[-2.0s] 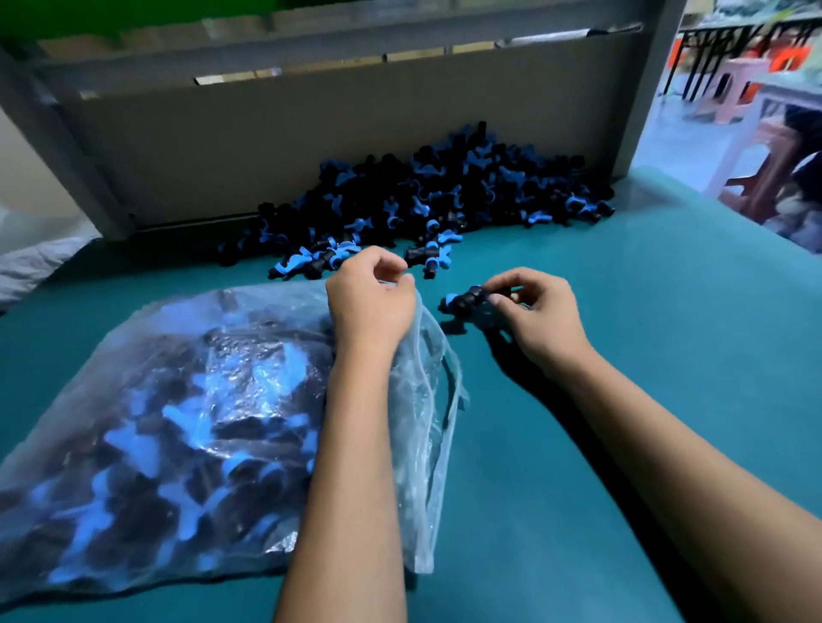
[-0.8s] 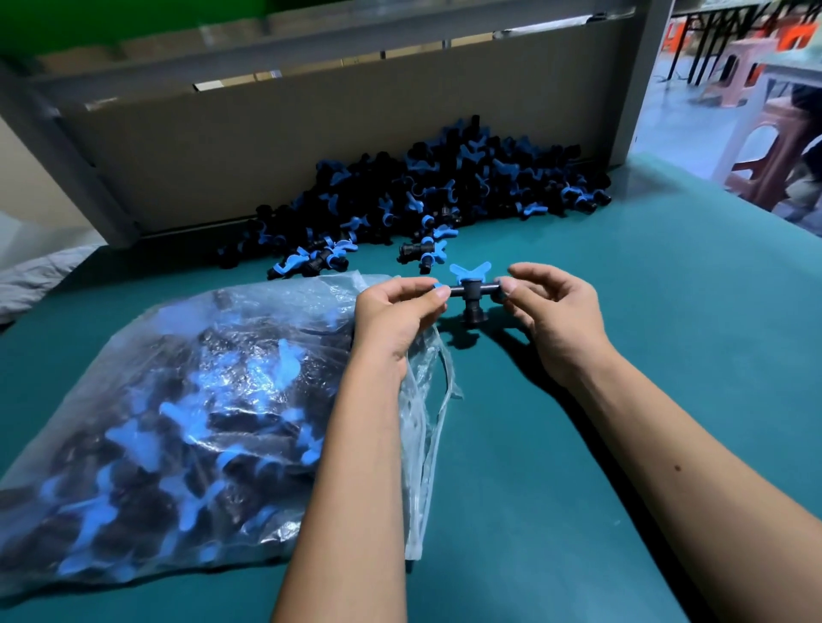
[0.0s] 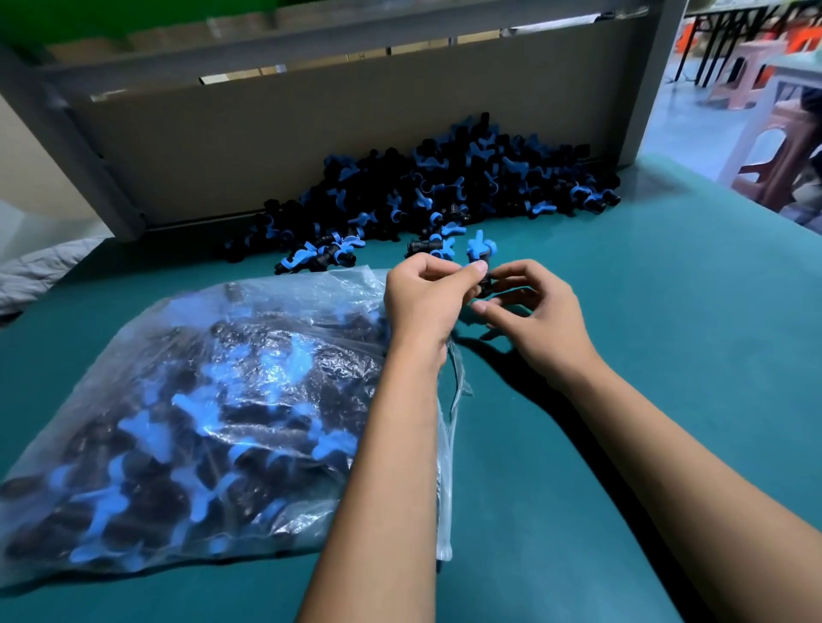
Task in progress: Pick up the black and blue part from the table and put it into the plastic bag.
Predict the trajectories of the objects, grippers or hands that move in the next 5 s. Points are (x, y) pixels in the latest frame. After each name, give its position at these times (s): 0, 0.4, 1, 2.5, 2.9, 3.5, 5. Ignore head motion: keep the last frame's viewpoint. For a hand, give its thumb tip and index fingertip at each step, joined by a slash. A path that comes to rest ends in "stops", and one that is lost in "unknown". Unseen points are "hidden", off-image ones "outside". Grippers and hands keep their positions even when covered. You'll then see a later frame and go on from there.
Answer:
black and blue T-shaped part: (480, 259) (502, 258) (524, 251) hidden hidden hidden hidden
black and blue T-shaped part: (433, 248) (433, 248) (433, 248) (433, 248) (426, 252) (437, 250) (479, 286)
left hand: (480, 272)/(463, 280) (485, 247)/(461, 273) (405, 325)/(414, 307) (412, 313)/(420, 305) (412, 313)/(422, 302) (417, 305)/(426, 305) (470, 297)/(461, 289)
right hand: (474, 307)/(491, 284) (514, 281)/(508, 278) (539, 270)/(529, 271) (468, 302)/(449, 287) (421, 281)/(415, 268) (422, 287)/(423, 252) (488, 291)/(489, 284)

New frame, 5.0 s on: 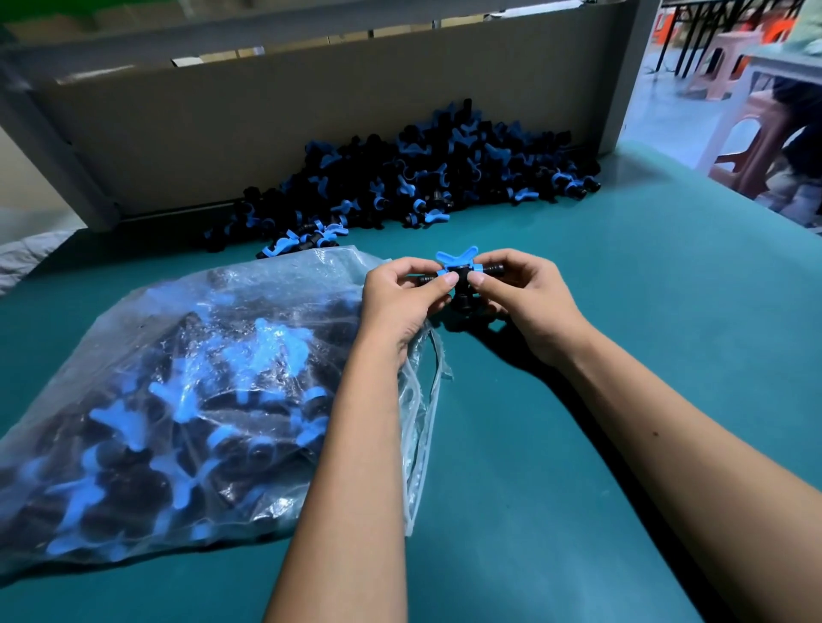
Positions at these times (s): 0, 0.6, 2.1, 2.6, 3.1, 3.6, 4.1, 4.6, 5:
black and blue T-shaped part: (324, 235) (324, 235) (324, 235) (324, 235) (324, 235) (324, 235) (354, 249) (470, 252) (476, 286)
left hand: (453, 282)/(444, 274) (445, 281)/(435, 274) (365, 292)/(381, 253) (357, 250)/(384, 189) (381, 274)/(400, 240) (340, 263)/(331, 231) (340, 272)/(334, 240) (417, 253)/(420, 269) (463, 291)/(443, 278)
right hand: (471, 275)/(471, 268) (477, 269)/(478, 269) (467, 294)/(470, 267) unknown

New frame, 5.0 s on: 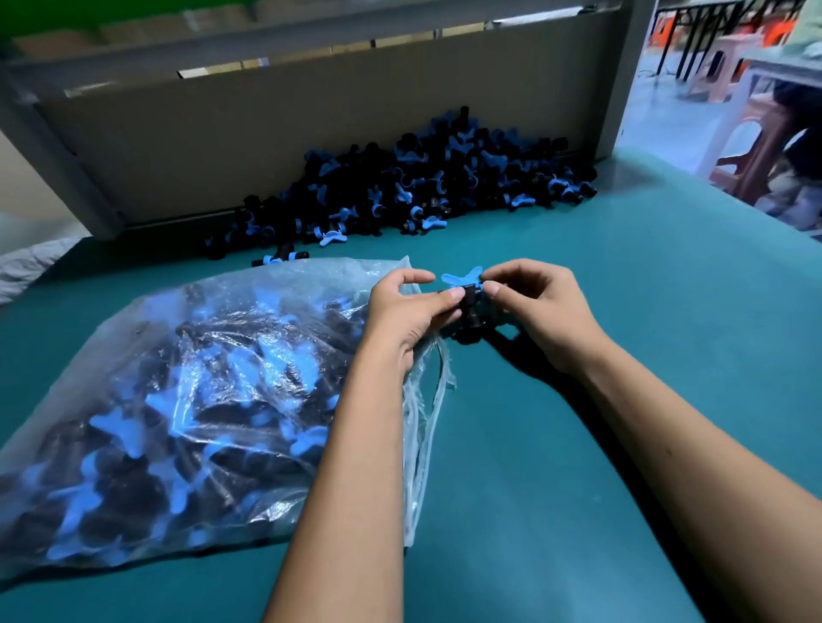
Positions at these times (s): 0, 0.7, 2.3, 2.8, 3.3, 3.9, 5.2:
clear plastic bag of parts: (216, 414) (216, 414) (219, 417) (204, 409) (185, 417) (211, 416) (211, 416)
black and blue T-shaped part: (470, 293) (477, 288) (499, 247) hidden hidden hidden hidden
black and blue T-shaped part: (281, 257) (281, 257) (281, 257) (281, 257) (281, 257) (281, 257) (469, 272)
left hand: (457, 298)/(438, 285) (474, 301)/(456, 284) (391, 344)/(385, 280) (361, 242)/(379, 178) (342, 231)/(361, 181) (352, 250)/(349, 258) (444, 281)/(462, 264)
right hand: (487, 289)/(484, 286) (492, 286)/(496, 275) (522, 257)/(515, 272) (379, 337)/(385, 331) (339, 319)/(348, 338) (443, 276)/(425, 275) (488, 270)/(488, 266)

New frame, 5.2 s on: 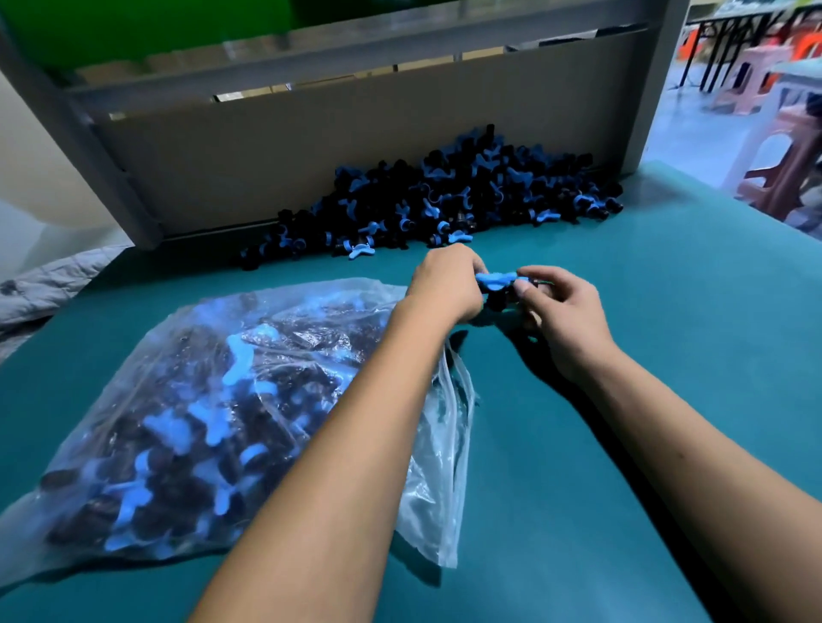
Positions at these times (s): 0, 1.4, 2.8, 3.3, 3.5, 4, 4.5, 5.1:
black and blue T-shaped part: (453, 238) (453, 238) (453, 238) (453, 238) (453, 238) (452, 231) (507, 261) (505, 327)
left hand: (473, 295)/(491, 279) (500, 280)/(480, 287) (402, 216)/(410, 217) (408, 294)/(419, 295) (413, 307)/(422, 300) (410, 308)/(421, 304) (407, 312)/(421, 306) (510, 309)/(504, 293)
right hand: (517, 285)/(516, 281) (497, 315)/(518, 285) (370, 327)/(385, 340) (484, 270)/(460, 265) (452, 274)/(447, 247) (464, 262)/(454, 244) (512, 275)/(520, 242) (516, 280)/(508, 295)

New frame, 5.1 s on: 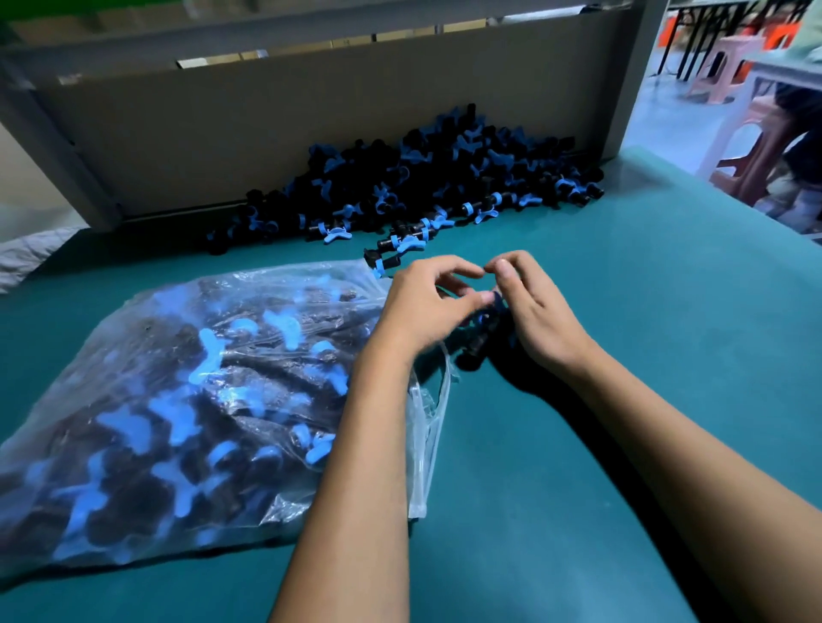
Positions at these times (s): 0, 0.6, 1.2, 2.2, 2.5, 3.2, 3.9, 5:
black and blue T-shaped part: (485, 315) (489, 288) (486, 284) (513, 257) (441, 304) hidden hidden hidden
black and blue T-shaped part: (405, 241) (405, 241) (405, 241) (405, 241) hidden hidden (406, 245) (483, 285)
left hand: (491, 296)/(485, 279) (486, 304)/(462, 298) (476, 297)/(455, 291) (374, 301)/(409, 243) (361, 267)/(400, 201) (393, 268)/(429, 216) (395, 308)/(417, 289) (470, 302)/(465, 285)
right hand: (497, 266)/(489, 281) (491, 290)/(498, 284) (501, 281)/(505, 285) (539, 263)/(527, 264) (463, 322)/(462, 302) (393, 306)/(397, 310) (415, 278)/(404, 254) (489, 292)/(495, 283)

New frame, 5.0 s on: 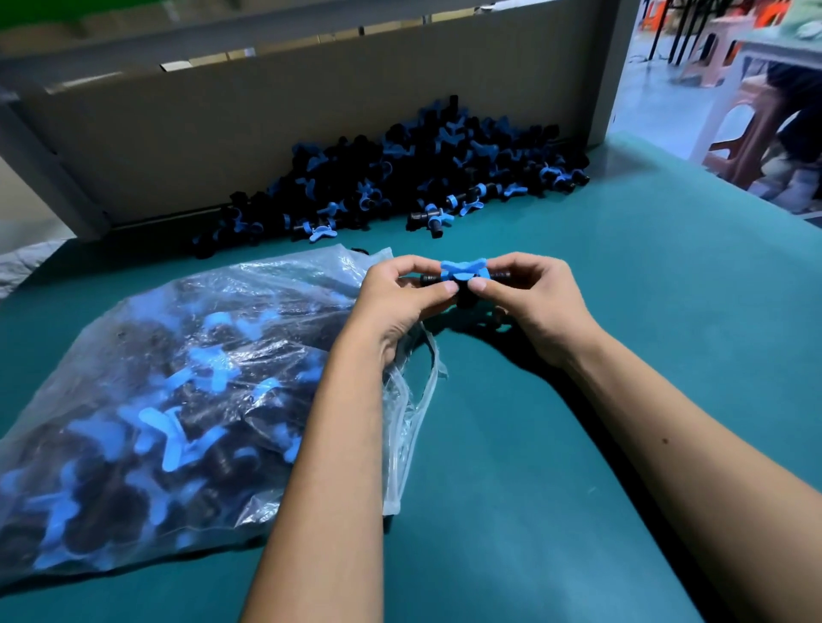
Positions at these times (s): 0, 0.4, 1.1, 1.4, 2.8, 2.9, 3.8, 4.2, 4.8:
clear plastic bag of parts: (205, 411) (205, 411) (205, 411) (205, 411) (200, 411) (198, 411) (188, 420) (186, 420) (198, 413)
black and blue T-shaped part: (465, 276) (470, 264) (462, 245) (491, 231) (431, 285) (405, 292) hidden hidden hidden
left hand: (452, 294)/(446, 277) (448, 284)/(429, 278) (458, 252)/(440, 264) (441, 227)/(420, 254) (348, 254)/(359, 264) (361, 212)/(354, 235) (333, 198)/(339, 227) (341, 198)/(346, 225) (451, 299)/(442, 285)
right hand: (470, 283)/(475, 274) (503, 248)/(502, 265) (455, 293)/(481, 270) (512, 250)/(497, 261) (453, 305)/(458, 283) (430, 317)/(434, 290) (405, 269)/(401, 249) (358, 284)/(362, 283) (479, 264)/(482, 279)

